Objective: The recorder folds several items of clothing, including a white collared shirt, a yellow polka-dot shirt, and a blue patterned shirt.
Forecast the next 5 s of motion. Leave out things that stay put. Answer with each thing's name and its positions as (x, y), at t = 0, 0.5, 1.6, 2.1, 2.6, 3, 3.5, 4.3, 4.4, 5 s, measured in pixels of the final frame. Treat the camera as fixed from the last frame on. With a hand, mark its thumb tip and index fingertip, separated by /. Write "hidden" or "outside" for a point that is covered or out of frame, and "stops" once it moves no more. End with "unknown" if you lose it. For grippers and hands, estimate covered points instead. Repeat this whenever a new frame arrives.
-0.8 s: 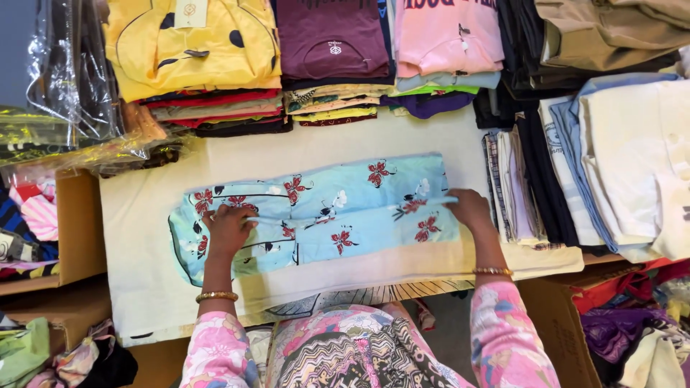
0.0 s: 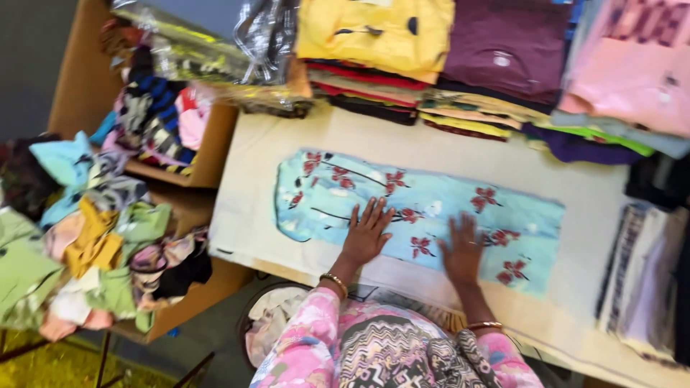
light blue floral patterned shirt: (418, 221) (418, 213) (400, 212) (393, 212) (390, 215) (391, 215) (387, 211) (352, 202) (343, 204) (331, 206)
left hand: (390, 233)/(392, 207) (349, 207)/(343, 183) (372, 193)/(366, 167) (495, 233)/(506, 227) (465, 219)/(489, 222) (438, 207)/(455, 204) (425, 206)/(443, 200) (392, 222)/(399, 216) (390, 229)/(387, 218) (359, 243)/(354, 235)
right hand: (439, 239)/(452, 216) (484, 233)/(510, 215) (520, 236)/(565, 223) (519, 240)/(541, 230) (508, 249)/(523, 222) (449, 241)/(466, 214) (437, 235)/(455, 210) (417, 224)/(421, 197) (411, 212)/(404, 191) (366, 178)/(360, 172)

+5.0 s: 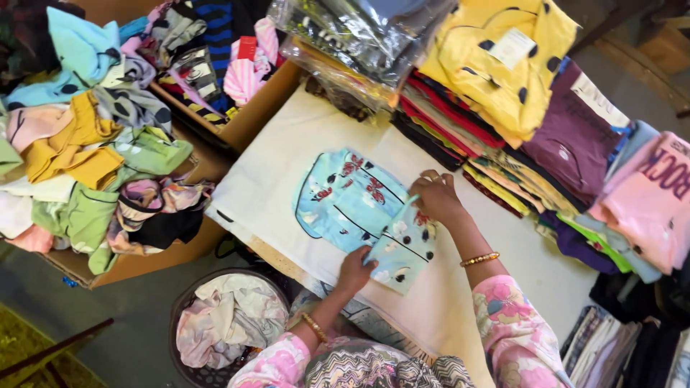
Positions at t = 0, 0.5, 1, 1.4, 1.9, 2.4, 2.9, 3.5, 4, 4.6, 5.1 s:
light blue floral patterned shirt: (364, 218) (344, 198) (353, 196) (466, 223) (457, 269) (448, 266) stops
left hand: (377, 262)/(373, 253) (300, 208)/(297, 203) (316, 203)/(306, 200) (424, 209)/(423, 199) (396, 293)/(409, 294) (428, 217)/(425, 209) (449, 210)/(443, 211) (416, 246)/(407, 239) (420, 243)/(416, 234) (412, 262)/(404, 256) (410, 266)/(402, 271)
right hand: (416, 205)/(412, 198) (342, 148)/(337, 143) (387, 164)/(386, 154) (519, 245)/(524, 239) (469, 341)/(468, 331) (497, 266)/(508, 259) (496, 249)/(504, 242) (476, 284)/(481, 280) (472, 295)/(469, 292) (464, 302)/(469, 306) (468, 302)/(462, 306)

